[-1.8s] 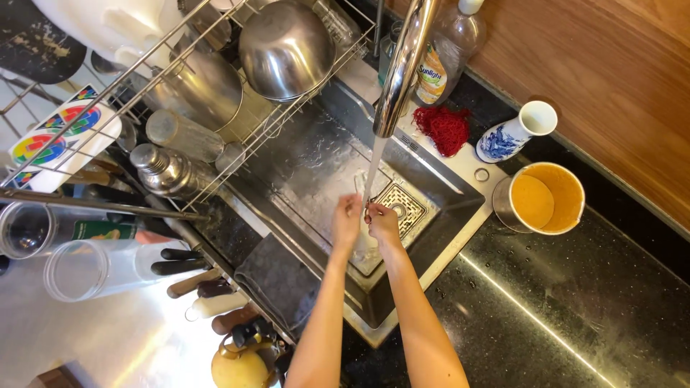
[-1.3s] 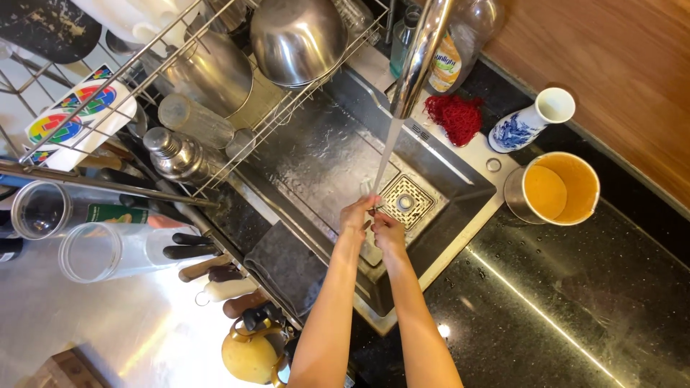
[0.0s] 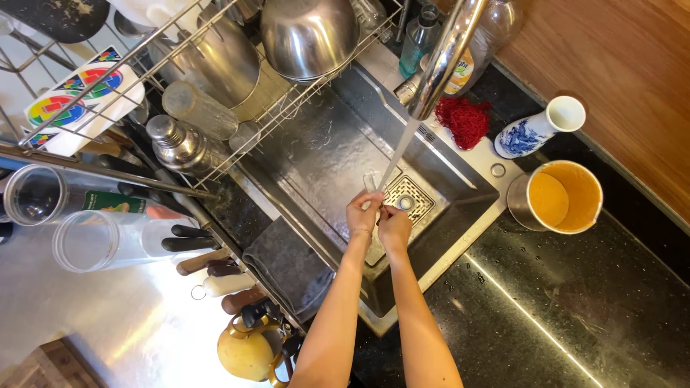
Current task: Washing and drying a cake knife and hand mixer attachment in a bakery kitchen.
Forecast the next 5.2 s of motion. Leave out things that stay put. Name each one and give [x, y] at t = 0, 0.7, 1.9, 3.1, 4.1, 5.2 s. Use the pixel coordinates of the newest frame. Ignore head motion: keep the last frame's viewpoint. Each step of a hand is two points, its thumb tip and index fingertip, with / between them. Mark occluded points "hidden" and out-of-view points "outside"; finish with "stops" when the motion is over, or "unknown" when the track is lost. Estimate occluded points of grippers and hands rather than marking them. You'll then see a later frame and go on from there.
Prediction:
metal hand mixer beater: [373, 191] [373, 208] [379, 212] [370, 194] [375, 195] [373, 204]
left hand: [380, 195]/[378, 195] [356, 189]/[364, 195] [364, 187]/[375, 193] [380, 190]/[381, 192] [374, 189]/[377, 194] [363, 183]/[374, 191]
right hand: [383, 208]/[381, 210] [384, 230]/[387, 227] [390, 240]/[390, 233] [394, 109]/[390, 99] [380, 194]/[376, 203] [375, 199]/[375, 196]

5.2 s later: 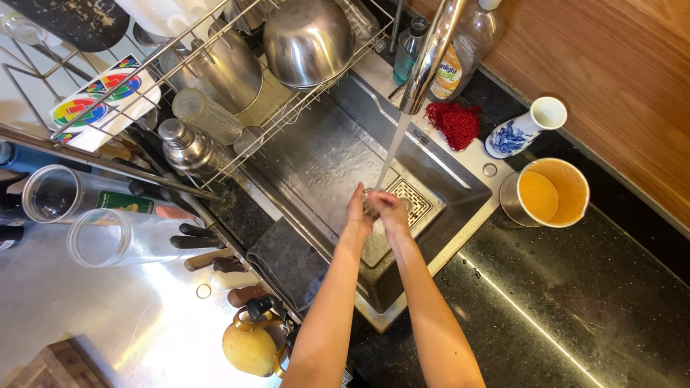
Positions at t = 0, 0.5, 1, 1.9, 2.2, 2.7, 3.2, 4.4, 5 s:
left hand: [360, 183]/[370, 191] [361, 184]/[363, 180] [361, 193]/[366, 190] [357, 190]/[362, 186] [364, 191]/[371, 191] [366, 194]/[367, 196] [368, 196]/[378, 199] [362, 195]/[364, 203] [371, 199]/[368, 196]
right hand: [371, 197]/[371, 194] [374, 198]/[373, 196] [370, 187]/[369, 189] [370, 205]/[370, 207] [374, 201]/[374, 206] [390, 197]/[385, 199] [382, 201]/[374, 201] [384, 225]/[385, 214] [376, 199]/[369, 198]

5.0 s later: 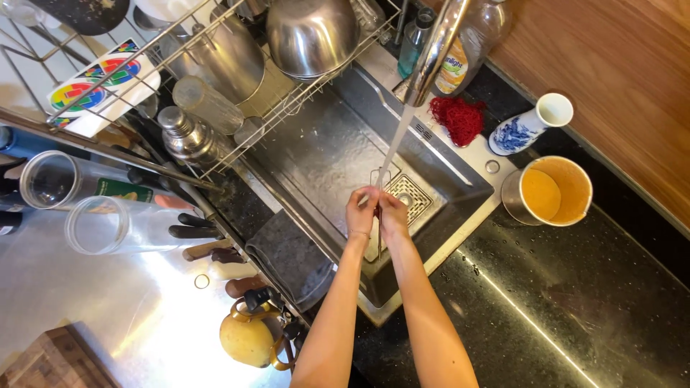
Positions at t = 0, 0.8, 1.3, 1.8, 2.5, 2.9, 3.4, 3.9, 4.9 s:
metal hand mixer beater: [379, 196] [373, 204] [362, 191] [372, 195] [375, 194] [368, 195] [380, 206] [379, 209] [373, 200]
left hand: [375, 192]/[373, 190] [360, 182]/[372, 195] [357, 177]/[362, 192] [367, 178]/[373, 193] [372, 200]/[372, 196] [372, 201]/[356, 196] [375, 186]/[377, 188] [375, 192]/[375, 191] [370, 191]/[370, 188]
right hand: [381, 193]/[373, 192] [380, 213]/[375, 222] [407, 151]/[408, 148] [403, 92]/[404, 116] [384, 194]/[389, 194] [378, 192]/[375, 191] [378, 185]/[376, 185] [383, 193]/[383, 193] [379, 191]/[374, 187]

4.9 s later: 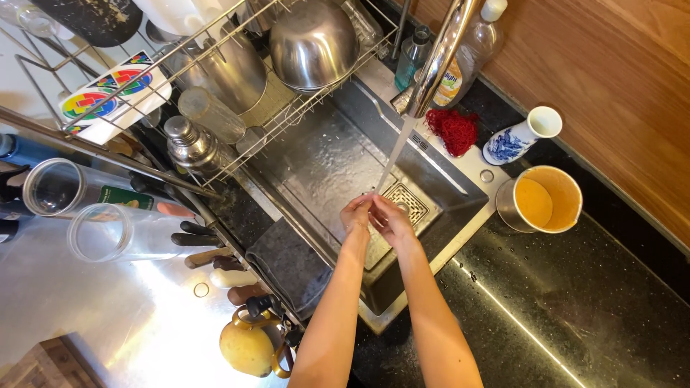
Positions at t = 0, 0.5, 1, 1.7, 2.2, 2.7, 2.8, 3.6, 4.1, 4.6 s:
metal hand mixer beater: [372, 207] [373, 202] [369, 199] [375, 214] [376, 206] [389, 200] [386, 208] [383, 214] [384, 216] [382, 211]
left hand: [369, 199]/[369, 196] [374, 201]/[368, 205] [347, 187]/[363, 198] [367, 195]/[371, 196] [375, 201]/[378, 204] [383, 202]/[381, 202] [380, 198]/[381, 198] [374, 194]/[380, 199] [375, 190]/[377, 195] [388, 192]/[378, 193]
right hand: [378, 197]/[373, 194] [378, 192]/[367, 198] [376, 199]/[373, 201] [378, 197]/[373, 194] [390, 195]/[384, 205] [393, 200]/[387, 201] [394, 205]/[389, 209] [386, 215]/[380, 223] [389, 210]/[381, 215] [388, 211]/[380, 210]

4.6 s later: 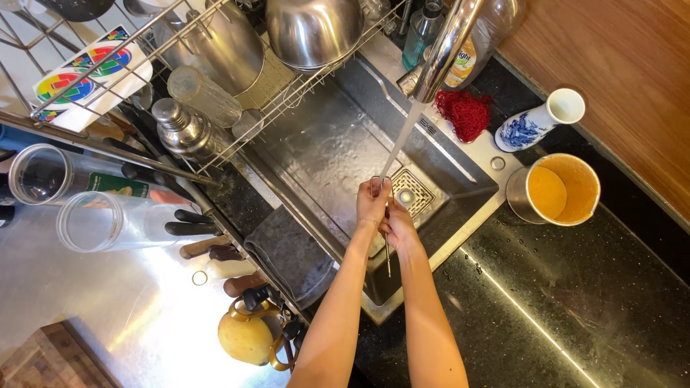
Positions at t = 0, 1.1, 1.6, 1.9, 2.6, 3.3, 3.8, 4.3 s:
metal hand mixer beater: [383, 202] [380, 195] [385, 190] [387, 210] [371, 198] [380, 200] [374, 181] [372, 188]
left hand: [390, 182]/[379, 183] [371, 182]/[362, 172] [371, 172]/[389, 181] [389, 185]/[386, 186] [359, 174]/[367, 183] [376, 194]/[376, 197] [350, 170]/[369, 174] [367, 172]/[373, 180]
right hand: [389, 201]/[380, 200] [379, 184]/[379, 182] [390, 192]/[397, 204] [396, 187]/[381, 191] [379, 202]/[367, 200] [382, 187]/[395, 178] [394, 185]/[386, 180] [377, 177]/[377, 182]

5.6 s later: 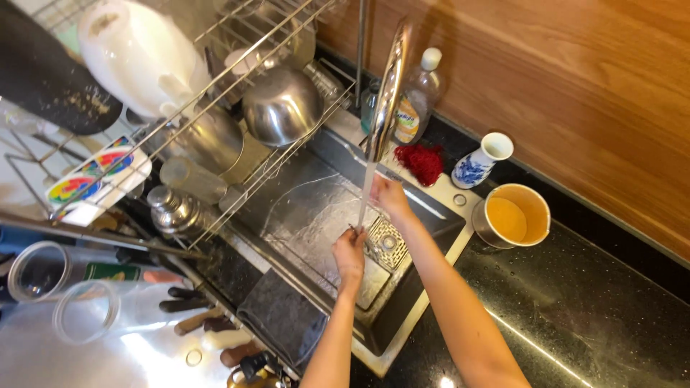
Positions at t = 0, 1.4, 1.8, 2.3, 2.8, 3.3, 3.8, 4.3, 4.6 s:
metal hand mixer beater: [360, 237] [389, 236] [484, 282] [400, 246] [394, 245] [514, 248] outside outside outside
white paper tissue: hidden outside [544, 328] [400, 269] [400, 289] [394, 352] [390, 379] outside outside
left hand: [362, 235]/[361, 231] [373, 221]/[374, 224] [462, 305]/[486, 298] [396, 300]/[402, 280] [388, 277]/[402, 290] [375, 315]/[396, 325] [361, 369]/[394, 365] outside outside
right hand: [376, 175]/[368, 188] outside [577, 334]/[551, 315] [398, 263]/[383, 269] [454, 299]/[442, 277] [491, 272]/[460, 269] outside outside outside

